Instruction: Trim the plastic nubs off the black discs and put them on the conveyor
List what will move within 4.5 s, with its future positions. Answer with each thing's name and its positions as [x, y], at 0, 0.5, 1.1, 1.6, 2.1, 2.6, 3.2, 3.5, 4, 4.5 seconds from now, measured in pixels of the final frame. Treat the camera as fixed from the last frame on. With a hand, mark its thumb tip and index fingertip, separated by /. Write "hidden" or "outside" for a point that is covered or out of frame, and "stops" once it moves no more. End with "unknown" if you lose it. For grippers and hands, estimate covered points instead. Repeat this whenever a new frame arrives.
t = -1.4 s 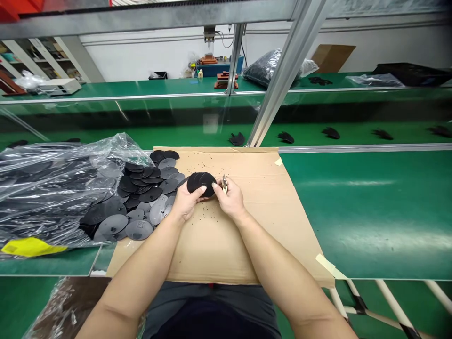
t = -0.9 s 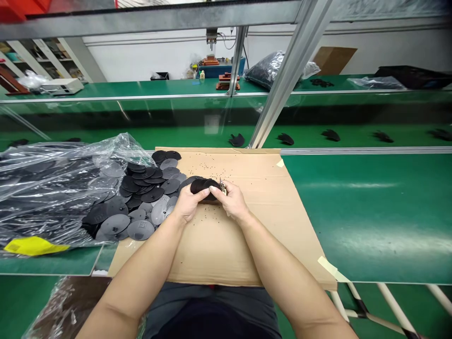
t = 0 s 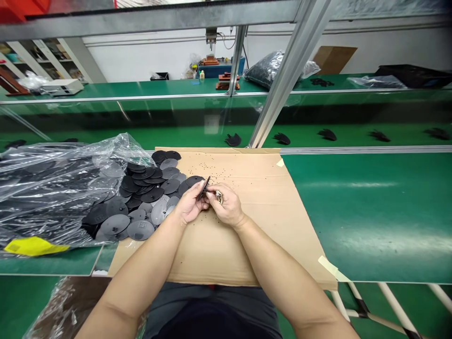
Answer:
small cutting pliers: [219, 196] [222, 191] [232, 183] [233, 184] [228, 186] [223, 188] [211, 191] stops
black plastic disc assembly: [204, 188] [203, 185] [184, 131] [169, 139] stops
black plastic disc assembly: [233, 140] [233, 140] [233, 140] [241, 136] [214, 157] [189, 187] [187, 187] stops
left hand: [205, 182]/[207, 185] [205, 183]/[202, 179] [195, 134]/[191, 125] [231, 141]/[223, 140] [196, 144]/[194, 148] [195, 183]/[190, 176] [194, 183]/[191, 176] [193, 183]/[190, 175] [193, 182]/[190, 175] [194, 183]/[187, 173]
right hand: [209, 195]/[206, 191] [213, 190]/[212, 187] [223, 179]/[222, 180] [226, 177]/[224, 179] unknown

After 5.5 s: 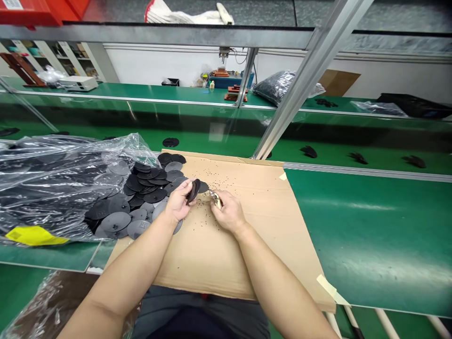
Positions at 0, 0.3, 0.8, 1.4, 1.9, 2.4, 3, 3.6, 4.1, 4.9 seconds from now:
small cutting pliers: [215, 198] [207, 204] [207, 205] [207, 205] [207, 205] [218, 198] [203, 180] [222, 177] [234, 193] [221, 193]
black plastic disc assembly: [194, 190] [194, 195] [195, 195] [197, 196] [197, 196] [188, 192] [182, 179] [188, 179] [195, 181] [197, 188]
flat black oval disc: [203, 186] [203, 186] [203, 186] [203, 186] [203, 186] [203, 186] [196, 187] [208, 181] [218, 184] [203, 190]
left hand: [195, 183]/[195, 179] [199, 189]/[201, 185] [200, 190]/[203, 186] [201, 190]/[203, 186] [200, 190]/[202, 186] [192, 187]/[196, 182] [180, 175]/[179, 175] [189, 182]/[186, 180] [196, 185]/[196, 184] [202, 189]/[199, 181]
right hand: [214, 202]/[210, 193] [208, 208]/[204, 198] [208, 210]/[204, 199] [212, 212]/[205, 201] [211, 212]/[203, 202] [216, 201]/[213, 193] [201, 184]/[199, 181] [213, 178]/[214, 173] [227, 188]/[227, 182] [212, 192]/[212, 186]

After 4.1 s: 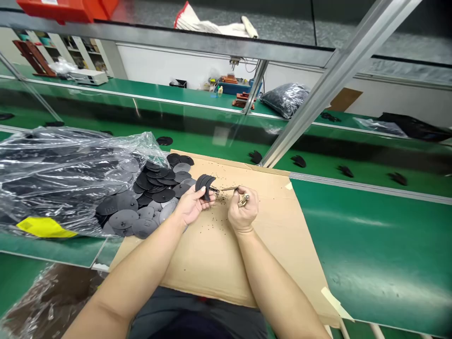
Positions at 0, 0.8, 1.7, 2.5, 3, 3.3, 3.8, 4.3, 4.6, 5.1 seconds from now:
small cutting pliers: [244, 200] [231, 198] [230, 197] [230, 197] [229, 198] [228, 204] [225, 207] [247, 196] [251, 194] [246, 193]
black plastic disc assembly: [205, 185] [205, 191] [209, 194] [210, 195] [209, 195] [207, 195] [208, 197] [210, 187] [194, 145] [185, 145]
flat black oval disc: [228, 189] [214, 193] [218, 197] [218, 198] [217, 197] hidden hidden hidden hidden hidden
left hand: [206, 188]/[205, 187] [212, 193]/[209, 184] [214, 196]/[213, 188] [215, 197]/[214, 190] [214, 194]/[211, 188] [213, 191]/[214, 190] [213, 193]/[217, 195] [218, 186]/[214, 178] [204, 150]/[204, 144] [238, 153]/[228, 145]
right hand: [237, 193]/[237, 188] [222, 197]/[222, 190] [219, 197]/[219, 198] [218, 197]/[219, 197] [218, 197]/[218, 196] [218, 202]/[217, 196] [218, 203]/[214, 201] [238, 190]/[236, 190] [245, 186]/[242, 188] [242, 186]/[240, 187]

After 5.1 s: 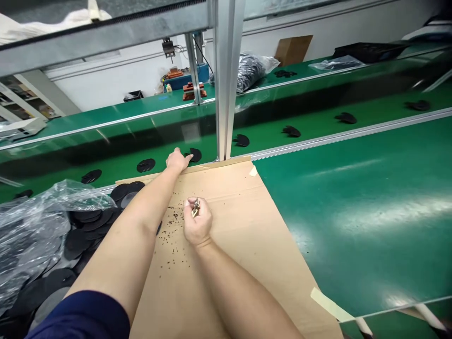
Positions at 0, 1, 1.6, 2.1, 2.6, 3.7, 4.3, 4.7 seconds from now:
small cutting pliers: [195, 207] [167, 237] [168, 230] [183, 223] hidden [164, 226] stops
black plastic disc assembly: [194, 154] [145, 242] [157, 230] [159, 231] [130, 227] [125, 228] stops
left hand: [191, 155]/[180, 150] [159, 234]/[163, 220] [159, 235]/[163, 218] [166, 236]/[164, 224] [142, 220]/[142, 213] [140, 219]/[138, 224] stops
right hand: [187, 202]/[188, 202] [156, 239]/[156, 228] [161, 231]/[160, 225] [171, 219]/[175, 220] unknown

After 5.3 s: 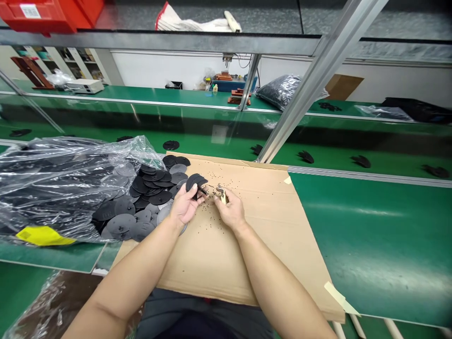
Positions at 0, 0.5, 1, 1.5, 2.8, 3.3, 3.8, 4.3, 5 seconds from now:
small cutting pliers: [222, 194] [215, 198] [209, 204] [207, 204] [198, 195] [224, 193] [227, 197] [223, 196] [221, 198]
black plastic disc assembly: [196, 183] [194, 190] [194, 196] [195, 197] [187, 178] [195, 180] [203, 194] stops
flat black oval disc: hidden hidden hidden hidden [191, 198] [208, 198] [212, 199] [211, 193] [211, 194]
left hand: [199, 185]/[194, 182] [196, 185]/[195, 182] [201, 188]/[202, 185] [199, 187]/[199, 185] [177, 180]/[178, 176] [192, 182]/[189, 177] [210, 196]/[206, 185] stops
right hand: [216, 197]/[215, 190] [213, 202]/[210, 194] [209, 207]/[205, 199] [214, 209]/[207, 201] [198, 198]/[194, 193] [212, 198]/[213, 194] [217, 196]/[217, 194] [212, 197]/[214, 192] [211, 196]/[212, 196]

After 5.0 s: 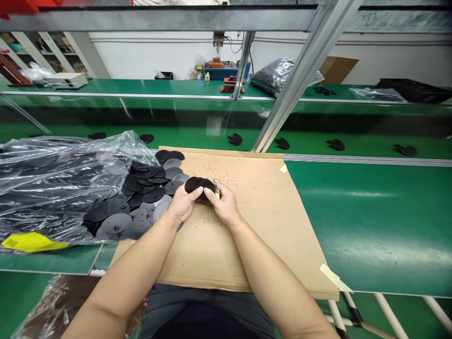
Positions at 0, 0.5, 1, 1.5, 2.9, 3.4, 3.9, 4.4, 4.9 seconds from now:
small cutting pliers: [217, 190] [222, 191] [219, 195] [215, 198] [227, 187] [231, 186] [231, 186] [218, 190] [214, 196]
black plastic disc assembly: [200, 186] [203, 188] [201, 187] [203, 189] [186, 139] stops
black plastic disc assembly: [235, 139] [235, 139] [235, 139] [235, 139] [227, 137] [212, 141] [184, 179] [187, 191] [191, 194]
left hand: [203, 188]/[201, 181] [206, 191]/[204, 184] [202, 184]/[202, 180] [201, 184]/[206, 183] [229, 143]/[221, 135] [210, 146]/[204, 137] [179, 177]/[174, 176] [197, 191]/[193, 185] [196, 189]/[195, 182]
right hand: [206, 190]/[207, 189] [208, 190]/[213, 193] [207, 193]/[206, 186] [207, 194]/[204, 191] [223, 181]/[222, 182] [222, 182]/[231, 175] [222, 184]/[230, 171] [208, 191]/[209, 186] [202, 197]/[202, 196]

